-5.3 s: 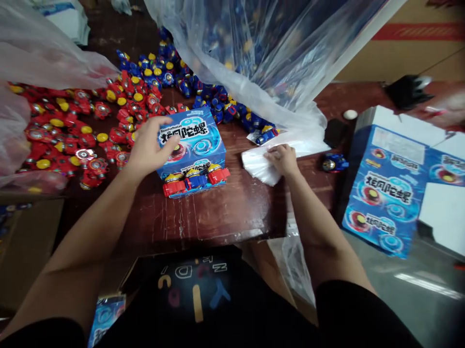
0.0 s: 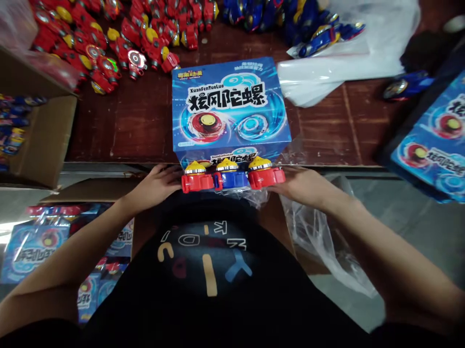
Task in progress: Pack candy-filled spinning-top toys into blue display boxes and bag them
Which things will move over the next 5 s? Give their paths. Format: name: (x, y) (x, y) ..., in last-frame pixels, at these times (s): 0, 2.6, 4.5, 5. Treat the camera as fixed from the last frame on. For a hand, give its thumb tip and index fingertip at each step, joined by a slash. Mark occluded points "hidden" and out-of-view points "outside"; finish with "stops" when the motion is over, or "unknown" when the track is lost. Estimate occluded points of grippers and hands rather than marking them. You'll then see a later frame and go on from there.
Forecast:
filled blue display box: (229, 124) (272, 21) hidden hidden
clear plastic bag: (232, 179) (260, 13) hidden hidden
left hand: (180, 192)/(185, 190) (206, 2)/(199, 27) unknown

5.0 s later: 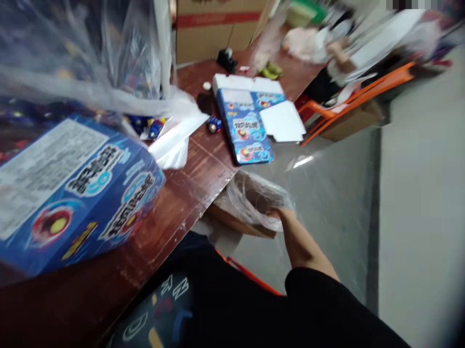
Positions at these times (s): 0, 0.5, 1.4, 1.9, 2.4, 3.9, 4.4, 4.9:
filled blue display box: hidden (56, 207) outside outside hidden hidden outside hidden

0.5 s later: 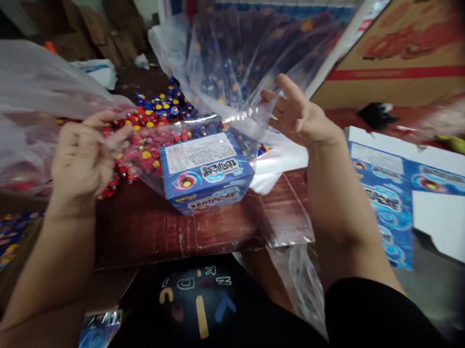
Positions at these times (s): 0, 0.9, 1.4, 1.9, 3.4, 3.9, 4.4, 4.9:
filled blue display box: (206, 172) (170, 181) (153, 185) outside hidden outside hidden hidden
clear plastic bag: (200, 155) (169, 180) (157, 191) outside hidden outside hidden hidden
blue display box with turquoise insert: (407, 193) (407, 193) (407, 193) (407, 193) (407, 193) (407, 193) (407, 193) (430, 185)

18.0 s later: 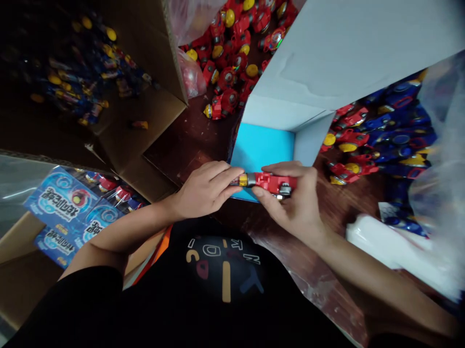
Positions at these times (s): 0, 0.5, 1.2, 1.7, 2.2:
red spinning-top toy: (272, 184) (281, 173) (253, 122) (259, 116) (259, 116)
second red spinning-top toy: (345, 173) (345, 173) (344, 166) (343, 164) hidden
left hand: (240, 187)/(244, 174) (241, 177)/(247, 171) (254, 200)/(271, 197) (155, 91)/(144, 85) (220, 155)/(226, 145)
right hand: (252, 190)/(268, 169) (286, 183)/(301, 145) (257, 125)/(250, 120) (331, 157)/(345, 150) unknown

